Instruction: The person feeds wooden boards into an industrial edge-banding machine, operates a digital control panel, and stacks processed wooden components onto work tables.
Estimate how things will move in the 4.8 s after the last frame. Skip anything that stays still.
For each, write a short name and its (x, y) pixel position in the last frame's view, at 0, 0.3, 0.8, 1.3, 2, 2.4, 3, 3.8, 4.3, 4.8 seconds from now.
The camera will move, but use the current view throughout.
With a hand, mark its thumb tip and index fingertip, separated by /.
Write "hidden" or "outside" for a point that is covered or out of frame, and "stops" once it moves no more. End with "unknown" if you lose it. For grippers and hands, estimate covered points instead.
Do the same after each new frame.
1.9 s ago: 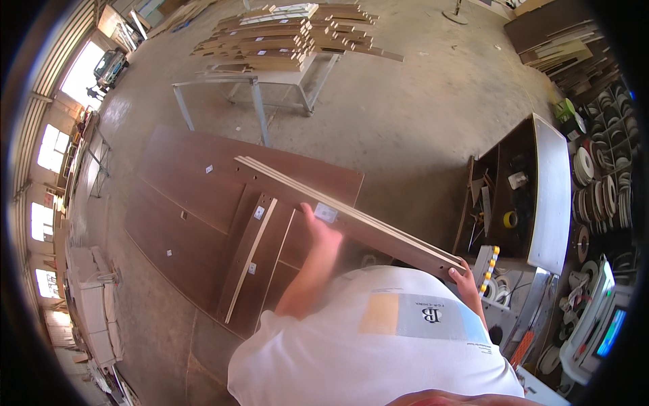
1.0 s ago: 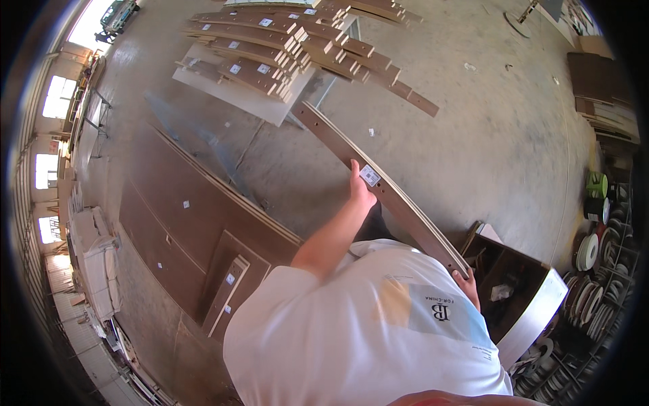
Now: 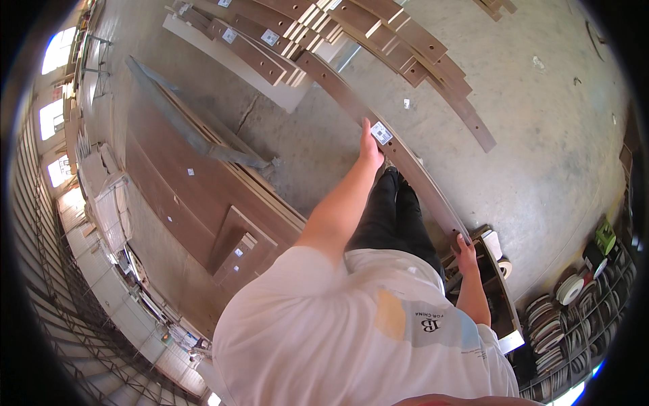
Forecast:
bundle of long brown drilled boards: (390, 145) (391, 144) (389, 145) (376, 126) (337, 86) (295, 57) (246, 30) (237, 23) (244, 24) (244, 24)
left hand: (363, 118)/(379, 117) (363, 119)/(378, 120) (363, 119)/(377, 118) (360, 108)/(365, 113) (360, 96)/(349, 93) (344, 91)/(333, 82) (265, 87)/(273, 83) (264, 55)/(275, 56) (283, 70)/(290, 70) (302, 208)/(307, 201)
right hand: (462, 235)/(461, 231) (463, 232)/(462, 229) (462, 231)/(460, 228) (454, 212)/(454, 210) (434, 173)/(435, 175) (412, 140)/(414, 144) (348, 83)/(360, 92) (352, 73)/(361, 83) (413, 148)/(427, 147) (345, 156)/(347, 131)

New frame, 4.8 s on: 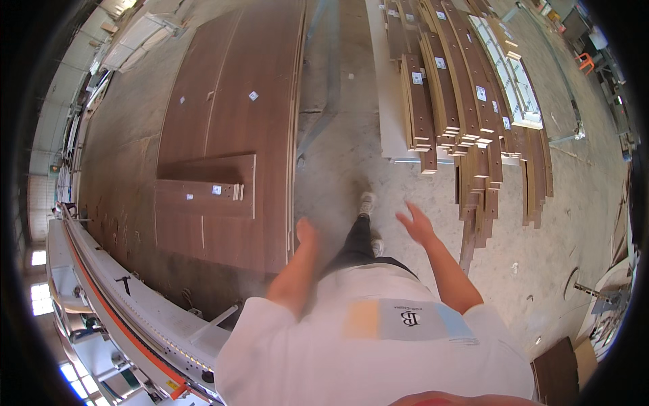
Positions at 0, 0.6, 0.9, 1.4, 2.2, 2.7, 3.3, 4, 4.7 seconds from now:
bundle of narrow brown labelled boards: (467, 59) (467, 59) (467, 59) (467, 59) (477, 60) (483, 69) (500, 128) (497, 185) (468, 198)
left hand: (309, 216)/(314, 215) (316, 262)/(314, 244) (279, 296)/(277, 295) (287, 290)/(288, 288) (338, 243)/(333, 238) (336, 229)/(334, 223) (410, 187)/(408, 187) (483, 190)/(474, 191) (452, 238)/(455, 229)
right hand: (397, 218)/(406, 205) (312, 252)/(300, 246) (291, 271)/(289, 273) (364, 239)/(363, 236) (476, 145)/(486, 126) (476, 161)/(488, 146) (476, 231)/(495, 223) (451, 306)/(468, 300) (408, 337)/(425, 327)

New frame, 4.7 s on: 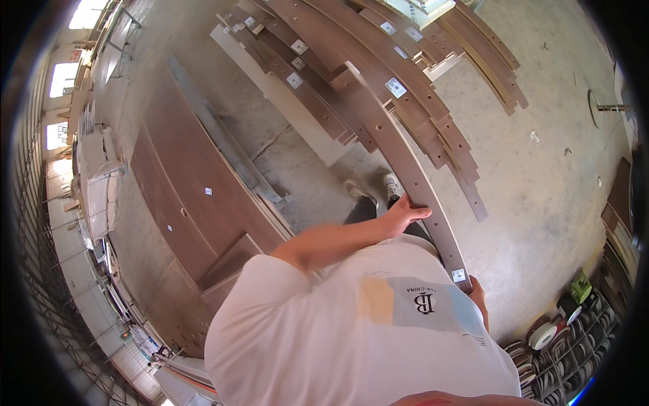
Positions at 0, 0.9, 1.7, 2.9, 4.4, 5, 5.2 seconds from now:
bundle of narrow brown labelled boards: (412, 175) (386, 174) (385, 169) (345, 115) (327, 82) (314, 80) (314, 80)
left hand: (426, 211)/(429, 194) (387, 172)/(392, 172) (330, 137)/(338, 138) (336, 135)/(337, 138) (330, 103)/(323, 98) (350, 115)/(314, 111) (348, 135)/(316, 129)
right hand: (454, 296)/(468, 276) (417, 227)/(424, 212) (435, 253)/(439, 236) (416, 180)/(432, 171) (387, 147)/(389, 157) (359, 98)/(367, 69) (365, 94)/(369, 66)

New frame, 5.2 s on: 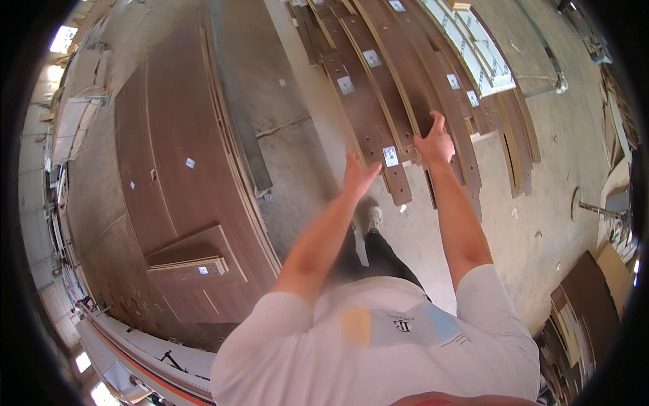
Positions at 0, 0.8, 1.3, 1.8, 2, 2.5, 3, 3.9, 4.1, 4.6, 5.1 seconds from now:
small stack of brown drilled boards: (187, 268) (187, 268) (187, 268) (187, 268) (187, 268) (185, 263) (178, 257) (201, 246) (197, 252) (227, 274) (251, 301)
left hand: (379, 167)/(347, 146) (337, 286)/(318, 281) (340, 314)/(338, 309) (330, 350)/(331, 347) (336, 350)/(335, 347) (320, 369)/(319, 365) (291, 360)/(292, 357) (253, 336)/(255, 333) (249, 335)/(252, 331) (216, 301)/(225, 296) (210, 317)/(216, 306)
right hand: (419, 138)/(435, 115) (420, 125)/(430, 103) (356, 192)/(362, 186) (318, 275)/(315, 261) (287, 279)/(279, 261) (228, 261)/(213, 241) (224, 256)/(210, 244) (250, 275)/(260, 270) (238, 279)/(247, 274) (264, 327)/(269, 320) (306, 344)/(319, 326)

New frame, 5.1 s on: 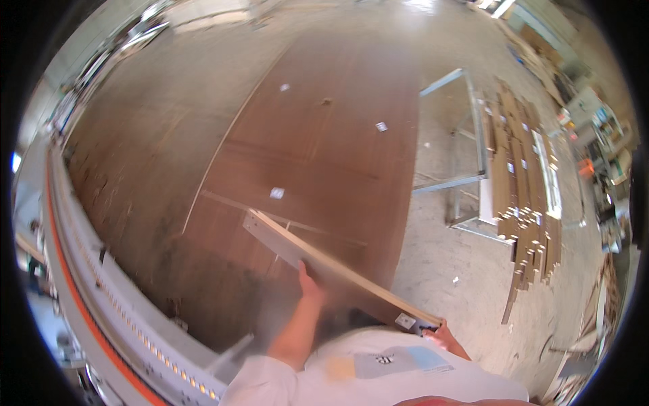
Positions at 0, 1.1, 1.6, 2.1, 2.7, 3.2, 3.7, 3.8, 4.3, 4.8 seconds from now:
small stack of brown drilled boards: (335, 279) outside outside outside outside outside outside outside outside outside
left hand: (299, 261)/(313, 255) outside outside outside unknown
right hand: (421, 331)/(433, 318) outside outside outside outside outside outside outside outside outside

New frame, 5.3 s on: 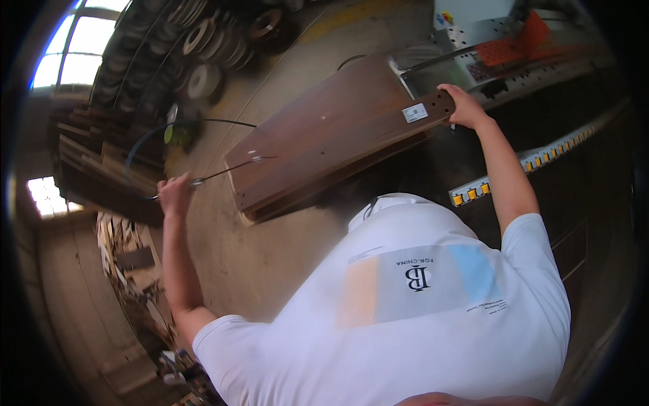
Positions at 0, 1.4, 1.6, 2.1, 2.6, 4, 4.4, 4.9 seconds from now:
single narrow brown board: hidden hidden hidden (367, 98) (429, 75) (461, 65) (475, 57) hidden
long-nozzle air blow gun with hose: (193, 183) (381, 9) stops
left hand: (193, 187)/(188, 182) (382, 77)/(379, 63) (355, 151)/(357, 125) (377, 110)/(377, 94) (423, 89)/(428, 79) (415, 93)/(421, 84) (423, 91)/(434, 87) (334, 145)/(351, 163)
right hand: (447, 119)/(441, 87) (462, 240)/(476, 232) (457, 244)/(469, 239) (475, 228)/(485, 223) (452, 261)/(462, 258) (461, 240)/(470, 238) (467, 237)/(474, 235) (458, 241)/(467, 238)

